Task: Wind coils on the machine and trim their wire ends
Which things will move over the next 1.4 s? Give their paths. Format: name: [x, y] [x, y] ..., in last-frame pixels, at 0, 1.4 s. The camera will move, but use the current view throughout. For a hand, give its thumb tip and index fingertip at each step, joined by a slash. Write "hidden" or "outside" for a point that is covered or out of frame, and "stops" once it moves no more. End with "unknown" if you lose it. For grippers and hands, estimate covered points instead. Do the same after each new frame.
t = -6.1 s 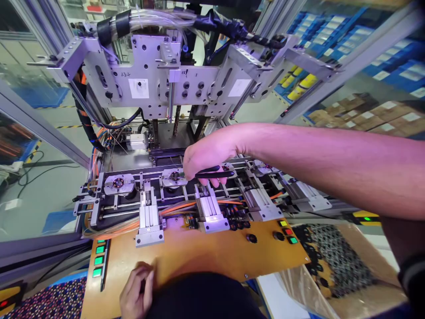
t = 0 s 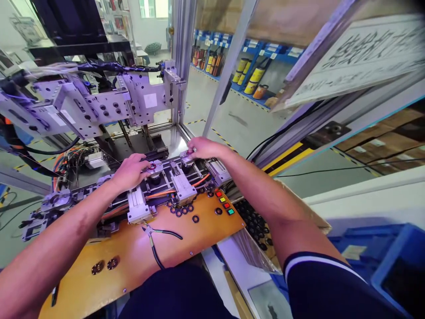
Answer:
small round copper coil: [151, 166] [134, 264]
small round copper coil: [190, 152] [161, 212]
left hand: [150, 173]/[151, 168] [91, 308]/[94, 303]
right hand: [188, 156]/[189, 155] [160, 220]/[157, 219]

